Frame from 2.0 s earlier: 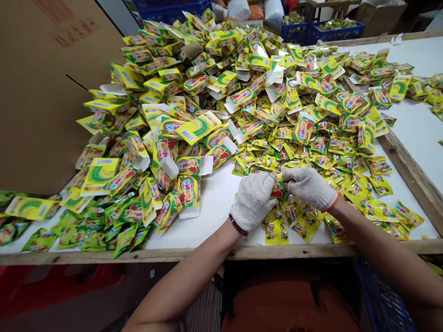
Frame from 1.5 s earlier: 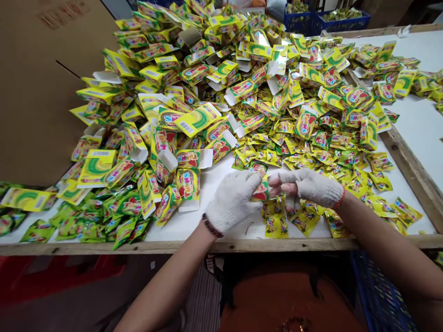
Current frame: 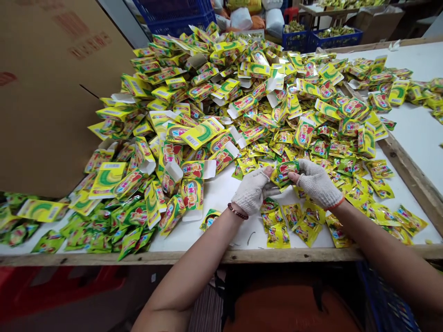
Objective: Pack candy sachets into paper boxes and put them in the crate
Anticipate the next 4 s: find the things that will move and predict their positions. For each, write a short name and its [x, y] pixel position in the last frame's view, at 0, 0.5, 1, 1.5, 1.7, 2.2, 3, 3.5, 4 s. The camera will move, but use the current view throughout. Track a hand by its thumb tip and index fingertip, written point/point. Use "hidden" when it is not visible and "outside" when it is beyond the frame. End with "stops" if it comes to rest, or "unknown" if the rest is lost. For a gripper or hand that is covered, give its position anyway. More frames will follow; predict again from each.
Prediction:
yellow-green paper candy box: [197, 170] [197, 170] [205, 168] [262, 184] [261, 183] [263, 186] [272, 187] [276, 189] [246, 238]
bunch of green and yellow candy sachets: [284, 172] [286, 182] [282, 184] [291, 173] [290, 171] [287, 171] [282, 183] hidden hidden
left hand: [279, 168]/[280, 173] [284, 182]/[286, 180] [207, 172]/[209, 168] [263, 191]/[262, 180] [263, 190]/[260, 177] [268, 189]/[261, 181] [271, 193]/[270, 178] [274, 191]/[276, 174] [263, 219]/[258, 208]
right hand: [286, 174]/[287, 173] [280, 188]/[279, 179] [276, 184]/[277, 178] [287, 173]/[290, 173] [284, 169]/[290, 172] [282, 170]/[285, 168] [283, 185]/[288, 191] [277, 198]/[271, 198] [296, 211]/[288, 207]

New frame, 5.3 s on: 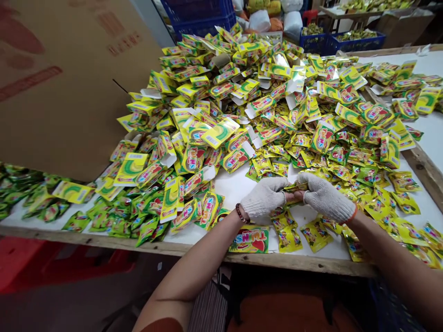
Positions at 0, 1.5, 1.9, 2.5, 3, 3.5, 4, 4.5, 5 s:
yellow-green paper candy box: [237, 158] [288, 188] [284, 187] [288, 188] [293, 191] [276, 241] [261, 229] stops
bunch of yellow candy sachets: [296, 188] [308, 179] [305, 183] [302, 185] hidden hidden hidden hidden hidden
bunch of yellow and green candy sachets: hidden hidden hidden hidden hidden hidden [296, 209] [291, 202] [299, 203]
left hand: [302, 196]/[297, 196] [283, 196]/[285, 177] [285, 197]/[281, 185] [282, 198]/[284, 178] [286, 196]/[288, 175] [260, 246]/[268, 232] [271, 210]/[262, 204] [282, 206]/[282, 211] [298, 206]/[289, 215]
right hand: [296, 193]/[296, 191] [308, 175]/[309, 177] [305, 179]/[305, 184] [302, 184]/[299, 184] [298, 192]/[295, 196] [295, 203]/[298, 207] [302, 212]/[307, 210] [296, 205]/[309, 205] unknown

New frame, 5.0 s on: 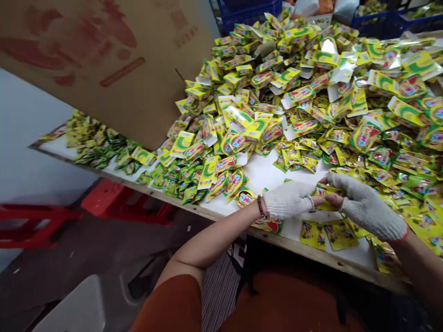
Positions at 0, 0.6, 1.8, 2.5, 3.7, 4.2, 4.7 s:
yellow-green paper candy box: [230, 163] [231, 161] [311, 181] [317, 182] [258, 191] stops
bunch of yellow and green candy sachets: [325, 196] [321, 194] [332, 178] [330, 179] hidden hidden hidden
bunch of yellow and green candy sachets: hidden hidden hidden hidden [339, 239] [341, 212] [332, 193]
left hand: [325, 199]/[313, 207] [241, 165]/[240, 162] [306, 185]/[313, 169] [306, 186]/[315, 169] [290, 189]/[283, 187] [306, 183]/[308, 182] [329, 189]/[326, 190]

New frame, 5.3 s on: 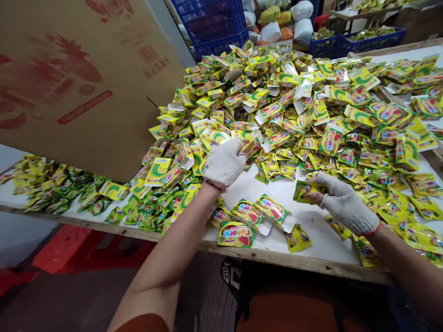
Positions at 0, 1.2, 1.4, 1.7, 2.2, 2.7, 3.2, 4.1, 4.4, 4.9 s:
yellow-green paper candy box: [247, 145] [295, 193] [298, 196] [302, 198] [302, 198] [291, 202] [276, 221] [281, 222] stops
bunch of yellow candy sachets: hidden hidden hidden hidden hidden hidden [326, 179] [310, 183] [312, 190] [314, 184]
left hand: [248, 152]/[246, 156] [289, 201]/[293, 183] [290, 204]/[297, 183] [292, 207]/[300, 184] [294, 206]/[299, 183] [286, 208]/[291, 186] [294, 200]/[288, 195] [303, 189]/[292, 189] [308, 191]/[303, 184] [316, 185]/[307, 183]
right hand: [307, 194]/[303, 185] [309, 191]/[303, 189] [311, 198]/[305, 197] [315, 199]/[316, 204] [309, 192]/[312, 196] [305, 211]/[287, 206] [324, 180]/[327, 171] [317, 181]/[319, 181] [314, 185]/[317, 185] [314, 181]/[309, 172]

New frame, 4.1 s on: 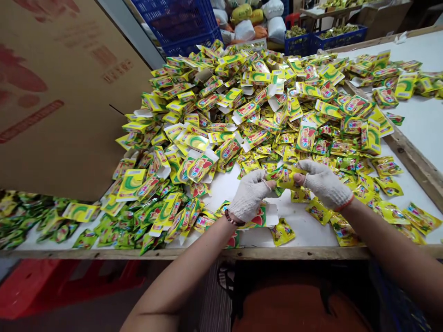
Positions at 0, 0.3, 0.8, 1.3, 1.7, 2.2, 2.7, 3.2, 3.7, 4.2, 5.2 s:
yellow-green paper candy box: [258, 217] [258, 217] [258, 217] [258, 217] [258, 217] [258, 217] [258, 217] [248, 210] [241, 204] [248, 190] [248, 190]
yellow-green paper candy box: [229, 150] [229, 150] [229, 150] [239, 151] [276, 184] [282, 188] [281, 184] [278, 191] hidden hidden hidden
bunch of yellow candy sachets: [285, 177] [287, 184] [288, 178] [294, 174] [295, 174] [293, 186] hidden hidden hidden hidden hidden
left hand: [279, 183]/[269, 185] [282, 184]/[279, 179] [289, 179]/[282, 177] [236, 153]/[239, 149] [274, 195]/[273, 166] [272, 196]/[282, 176] [273, 194]/[279, 170] [274, 201]/[274, 178] [244, 215]/[240, 196] [247, 172]/[245, 166] [245, 170]/[243, 167]
right hand: [290, 175]/[294, 174] [289, 178]/[292, 178] [286, 175]/[285, 167] [293, 174]/[290, 166] [290, 169]/[289, 165] [289, 186]/[286, 188] [289, 179]/[290, 179] [278, 188]/[275, 196] [292, 172]/[294, 179] [267, 178]/[263, 173] [293, 193]/[290, 187]

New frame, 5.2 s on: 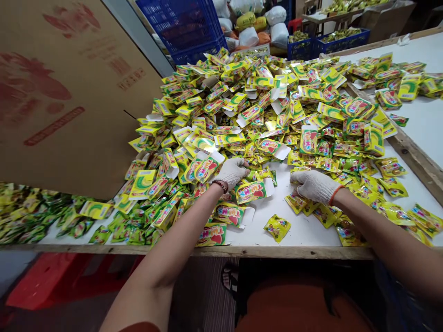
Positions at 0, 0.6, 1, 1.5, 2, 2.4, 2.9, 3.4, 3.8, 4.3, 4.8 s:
yellow-green paper candy box: [273, 148] [273, 148] [273, 148] [274, 149] [280, 157] [278, 175] [276, 174] [285, 185] [283, 183] [283, 180] [273, 190]
bunch of yellow candy sachets: [296, 192] [286, 174] [287, 173] [300, 167] [313, 151] [302, 165] [302, 166] [300, 175] [298, 174] [294, 173] hidden
left hand: [249, 171]/[248, 168] [272, 173]/[268, 175] [280, 175]/[277, 179] [274, 154]/[279, 150] [276, 167]/[278, 154] [279, 186]/[276, 166] [275, 185]/[274, 164] [280, 193]/[283, 173] [280, 191]/[282, 172] [280, 188]/[282, 164] [267, 197]/[273, 175]
right hand: [296, 193]/[293, 187] [287, 172]/[288, 167] [287, 165]/[296, 173] [293, 165]/[298, 169] [307, 149]/[309, 145] [297, 165]/[296, 160] [299, 167]/[296, 164] [298, 174]/[297, 175] [298, 171]/[301, 175] [293, 175]/[296, 180] [284, 198]/[273, 197]

